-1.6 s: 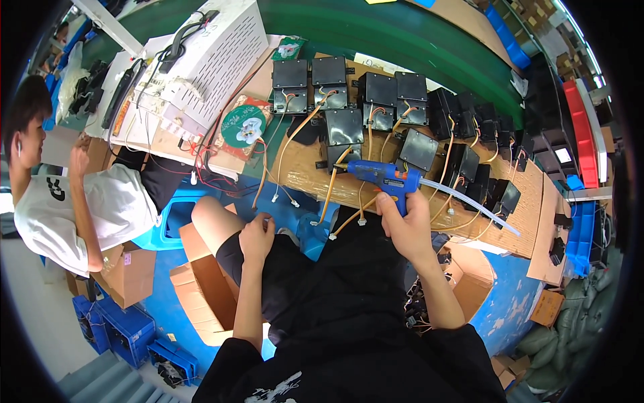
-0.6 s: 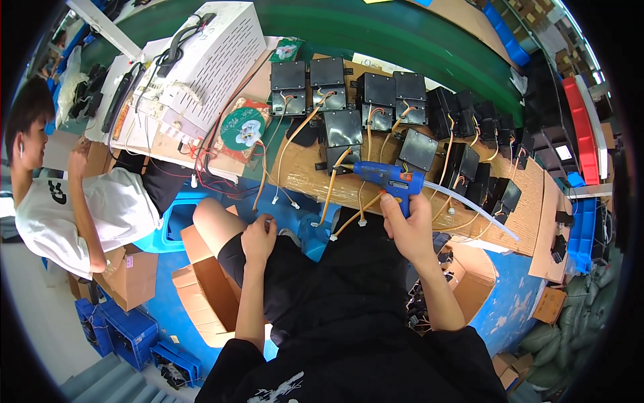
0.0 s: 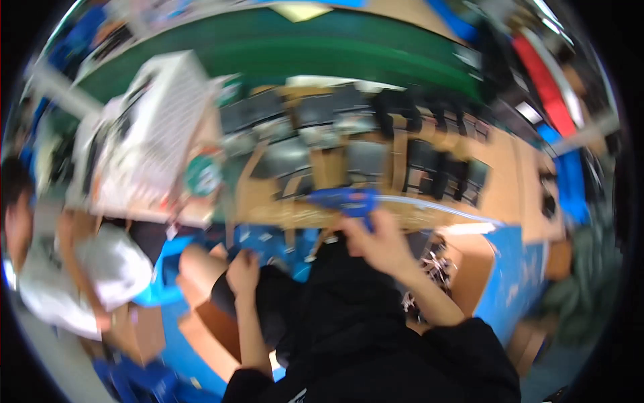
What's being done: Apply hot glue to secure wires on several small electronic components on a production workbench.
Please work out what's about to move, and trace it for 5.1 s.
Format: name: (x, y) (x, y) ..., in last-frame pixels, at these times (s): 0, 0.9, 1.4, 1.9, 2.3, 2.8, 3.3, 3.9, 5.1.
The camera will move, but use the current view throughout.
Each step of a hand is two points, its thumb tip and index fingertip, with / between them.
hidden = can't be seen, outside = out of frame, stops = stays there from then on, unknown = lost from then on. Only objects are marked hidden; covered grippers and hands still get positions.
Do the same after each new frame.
blue hot glue gun: (350, 200) (525, 209) (515, 185) (505, 190) stops
black box component with orange wire: (238, 127) (238, 127) (238, 127) (238, 127) (238, 127) (243, 114) (203, 133) (309, 321) (264, 298)
left hand: (252, 256)/(248, 256) (264, 255)/(263, 251) (266, 258)/(263, 252) (276, 253)/(271, 249) (279, 250)/(274, 246) (280, 245)/(277, 242) (287, 241)/(284, 238) (316, 334)/(298, 287) (285, 325)/(230, 287)
right hand: (347, 223)/(343, 217) (516, 213)/(504, 207) (511, 197)/(507, 201) (520, 186)/(521, 179) (358, 121)/(344, 112) (241, 121)/(238, 104) (214, 148)/(194, 116) (304, 339)/(259, 335) (310, 304)/(288, 291)

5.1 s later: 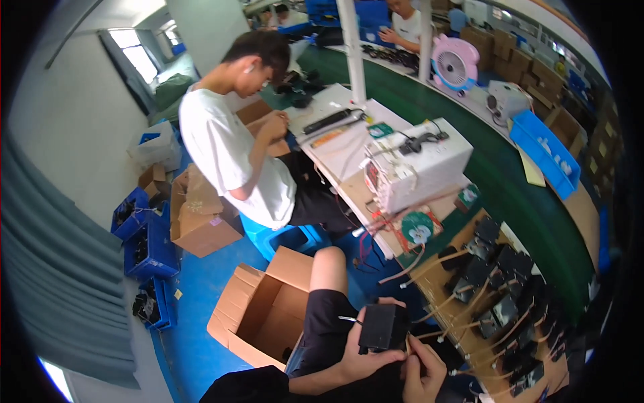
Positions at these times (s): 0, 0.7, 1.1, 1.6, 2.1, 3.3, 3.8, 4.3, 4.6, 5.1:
black box component with orange wire: (383, 328) (368, 312) (366, 304) (374, 317) (371, 310) (363, 305) (364, 304) (364, 305) (365, 310) (344, 289)
left hand: (406, 352)/(392, 302) (383, 337)/(375, 298) (343, 302)/(373, 281) (370, 330)/(391, 291) (374, 329)/(378, 291) (375, 325)/(372, 294) (375, 320)/(374, 304) (363, 312)/(368, 294) (348, 303)/(369, 289) (347, 293)/(365, 280)
right hand: (407, 357)/(405, 338) (384, 368)/(390, 341) (371, 376)/(368, 353) (399, 363)/(405, 346) (406, 350)/(400, 342) (389, 341)/(383, 334) (382, 351)/(385, 330) (380, 356)/(383, 335) (383, 365)/(381, 344) (402, 366)/(432, 330)

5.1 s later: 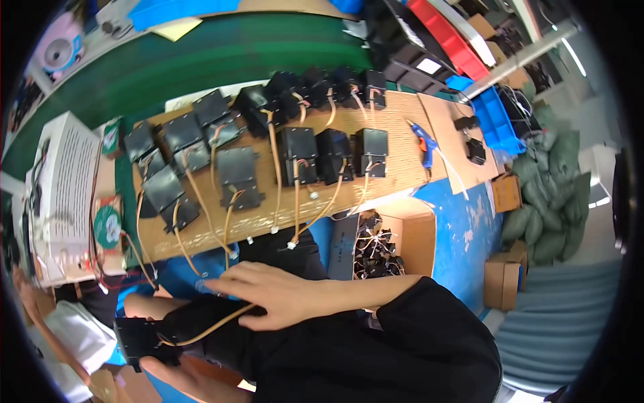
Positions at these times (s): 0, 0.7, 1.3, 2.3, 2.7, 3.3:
blue hot glue gun: (425, 143) (425, 143) (427, 142) (434, 166) stops
black box component with orange wire: (147, 341) (413, 143) (401, 146) stops
left hand: (139, 360)/(140, 319) (332, 312)/(329, 270) (306, 312)/(307, 281) (337, 305)/(345, 279) unknown
right hand: (249, 318)/(212, 278) (412, 154)/(430, 134) (421, 155)/(428, 163) (431, 180)/(437, 179) stops

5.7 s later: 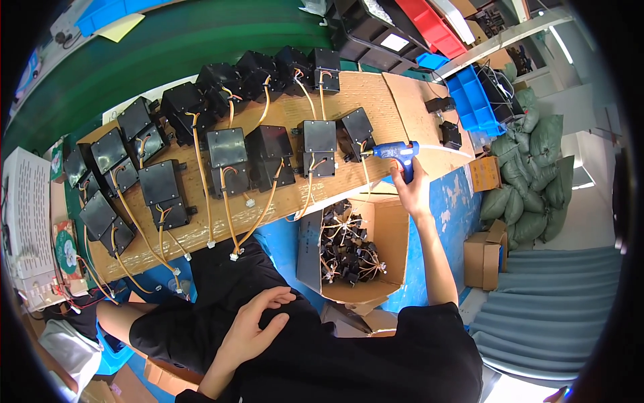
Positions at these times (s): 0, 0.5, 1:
blue hot glue gun: (397, 152) (416, 135) (399, 126)
right hand: (393, 169)/(402, 170) (406, 153)/(408, 152) (401, 142)/(408, 129)

